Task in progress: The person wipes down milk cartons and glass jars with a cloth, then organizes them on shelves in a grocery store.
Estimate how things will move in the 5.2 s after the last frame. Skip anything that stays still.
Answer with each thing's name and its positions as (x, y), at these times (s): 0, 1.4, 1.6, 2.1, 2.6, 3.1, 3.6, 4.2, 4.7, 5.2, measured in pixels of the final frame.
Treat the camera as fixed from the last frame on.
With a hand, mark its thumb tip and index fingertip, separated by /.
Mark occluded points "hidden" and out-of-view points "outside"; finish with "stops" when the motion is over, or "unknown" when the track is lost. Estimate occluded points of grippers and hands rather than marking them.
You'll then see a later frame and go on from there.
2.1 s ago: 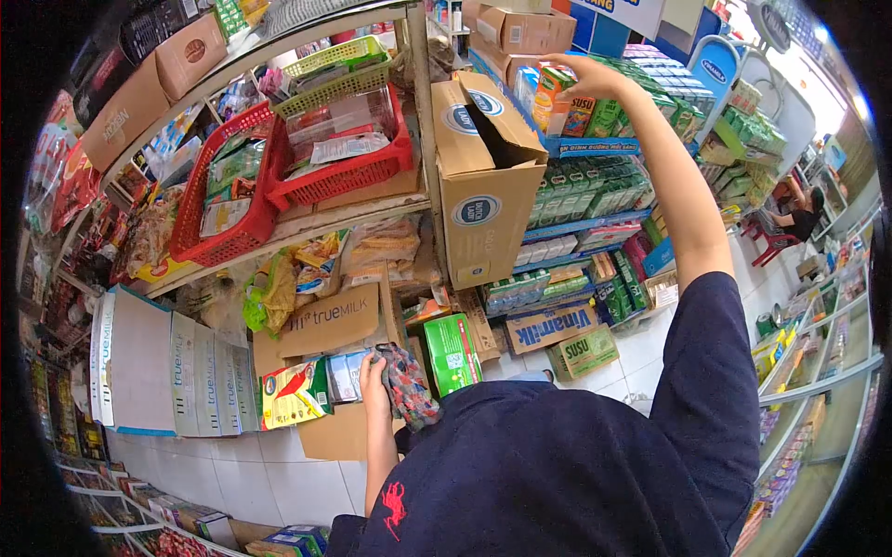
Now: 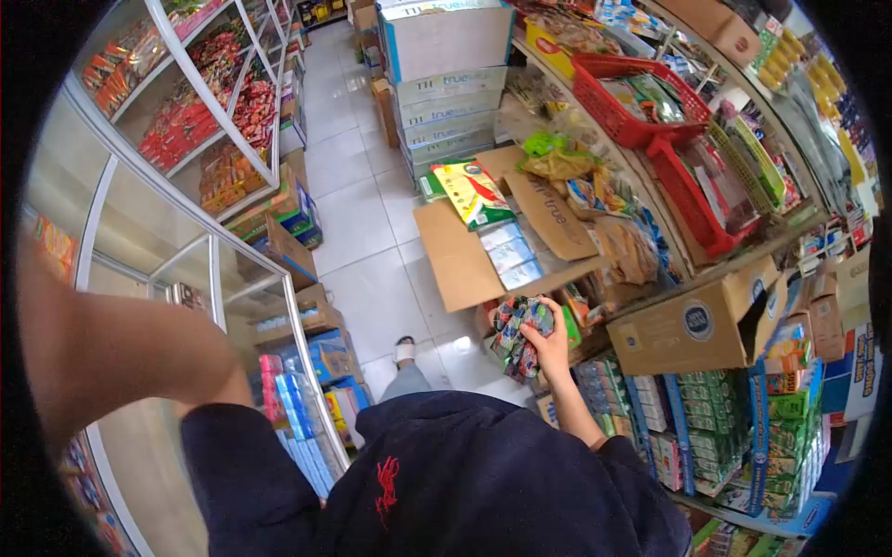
multicolored patterned cloth: (519, 334) (394, 118) (398, 79) (393, 16) (472, 7) outside outside outside outside outside
right hand: (521, 326)/(538, 300) (390, 117)/(405, 107) (397, 76)/(414, 67) (391, 11)/(401, 5) (472, 3)/outside outside outside outside outside outside

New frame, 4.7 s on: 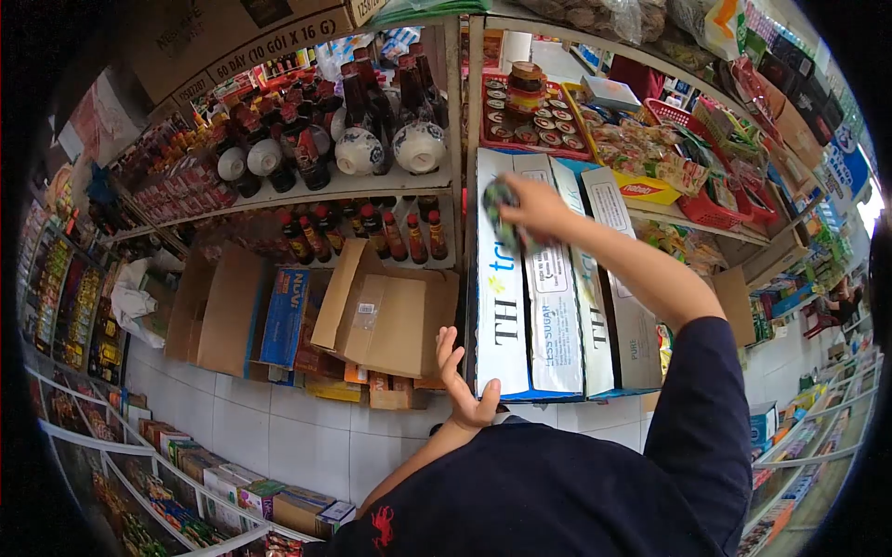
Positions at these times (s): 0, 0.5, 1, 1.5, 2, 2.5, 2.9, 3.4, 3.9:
multicolored patterned cloth: (509, 213) (516, 314) (503, 203) (500, 290) (514, 252) (511, 354) (513, 189) (529, 342) (552, 382)
left hand: (495, 378)/(460, 348) (494, 379)/(461, 347) (494, 378)/(463, 349) (494, 379)/(461, 352) (496, 379)/(467, 351) (495, 379)/(461, 352) (493, 380)/(461, 353) (495, 382)/(461, 347) (500, 382)/(488, 344)
right hand: (501, 213)/(500, 186) (509, 314)/(498, 277) (497, 204)/(495, 179) (494, 288)/(483, 253) (509, 250)/(492, 219) (516, 356)/(485, 325) (506, 187)/(501, 166) (528, 344)/(499, 315) (540, 377)/(527, 343)

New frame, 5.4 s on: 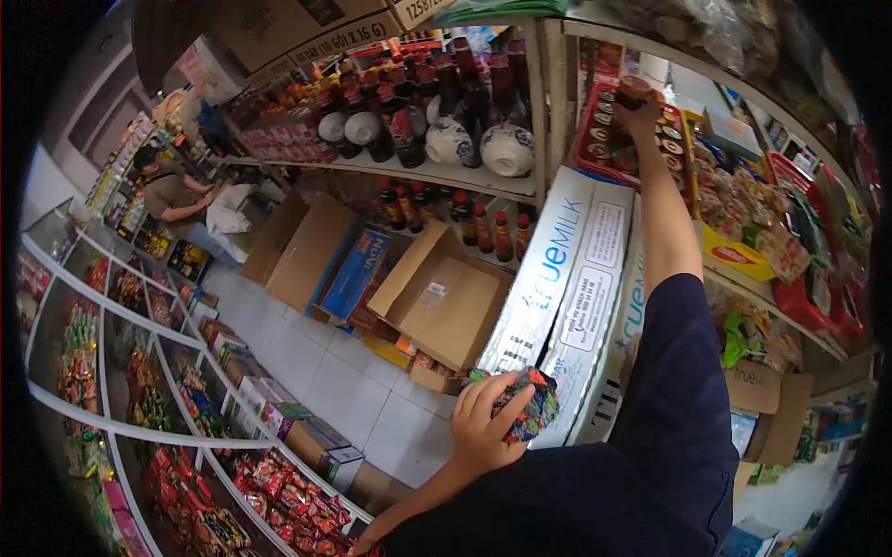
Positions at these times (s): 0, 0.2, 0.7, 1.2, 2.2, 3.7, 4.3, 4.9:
multicolored patterned cloth: (524, 404) (522, 403) (524, 399) (493, 382) (576, 325) (649, 351) (665, 378) (624, 299)
glass sauce jar with yellow and red lid: (630, 103) (630, 104) (632, 125) (614, 288) (572, 336) (650, 291) (673, 287) (677, 304)
left hand: (521, 424)/(530, 386) (534, 427)/(530, 387) (523, 419)/(529, 383) (478, 407)/(496, 348) (554, 318)/(585, 284) (630, 347)/(664, 332) (637, 386)/(670, 388) (665, 279)/(680, 264)
right hand: (610, 102)/(644, 86) (612, 99)/(646, 93) (619, 123)/(630, 104) (600, 323)/(618, 245) (539, 393)/(567, 295) (692, 288)/(643, 266) (720, 291)/(668, 262) (706, 296)/(679, 271)

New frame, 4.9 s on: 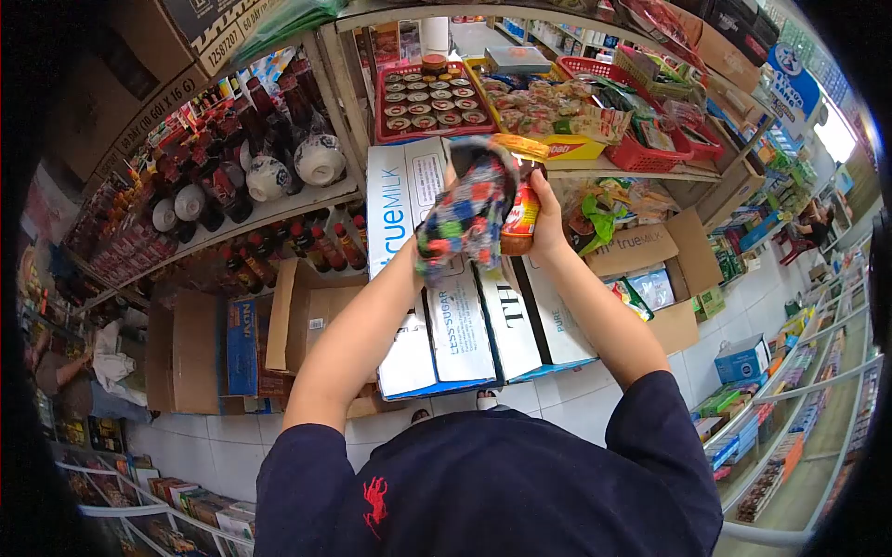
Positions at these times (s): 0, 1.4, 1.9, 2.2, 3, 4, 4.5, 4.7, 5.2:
multicolored patterned cloth: (466, 212) (491, 171) (492, 171) (476, 230) (476, 230) (504, 182) (506, 191) (521, 182) (503, 170)
glass sauce jar with yellow and red lid: (516, 195) (477, 189) (487, 202) (499, 199) (495, 192) (471, 191) (485, 195) (487, 204) (476, 206)
left hand: (490, 176)/(498, 161) (434, 160)/(485, 166) (443, 164)/(492, 172) (454, 169)/(497, 178) (452, 163)/(503, 174) (439, 164)/(484, 167) (450, 161)/(492, 171) (467, 171)/(501, 182) (446, 167)/(492, 170)
right hand: (533, 171)/(500, 167) (496, 172)/(488, 146) (500, 168)/(502, 144) (490, 235)/(481, 221) (477, 265)/(455, 252) (508, 178)/(514, 147) (514, 189)/(525, 161) (519, 175)/(530, 150) (511, 167)/(512, 144)

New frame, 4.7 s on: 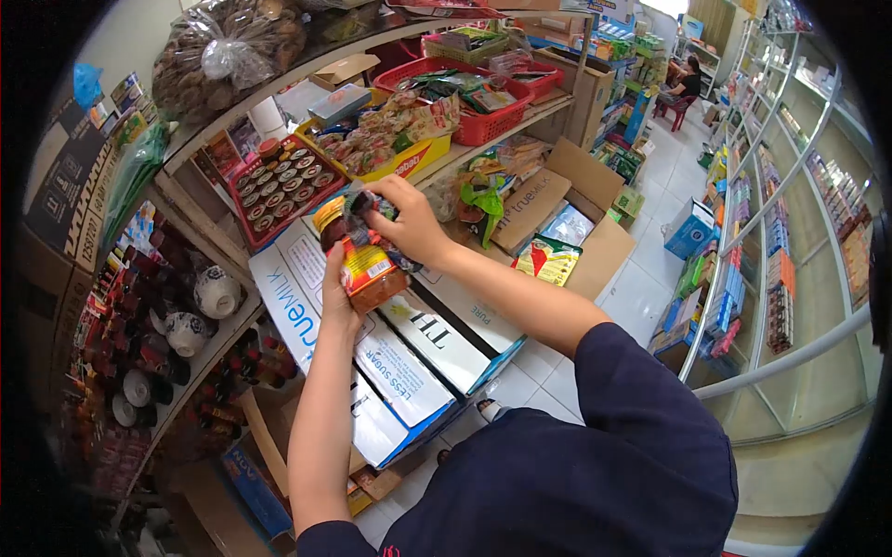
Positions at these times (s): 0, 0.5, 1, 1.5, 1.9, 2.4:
multicolored patterned cloth: (374, 223) (351, 222) (347, 259) (388, 301) (389, 286) (365, 197)
glass sauce jar with yellow and red lid: (360, 256) (350, 265) (332, 260) (316, 249) (321, 234) (312, 253)
left hand: (326, 240)/(362, 230) (306, 248)/(346, 227) (290, 251)/(336, 229) (331, 260)/(276, 238) (354, 251)/(281, 230) (318, 249)/(278, 231)
right hand: (368, 218)/(366, 191) (356, 216)/(346, 196) (354, 256)/(343, 234) (361, 248)/(337, 261) (374, 209)/(340, 233) (356, 193)/(358, 168)

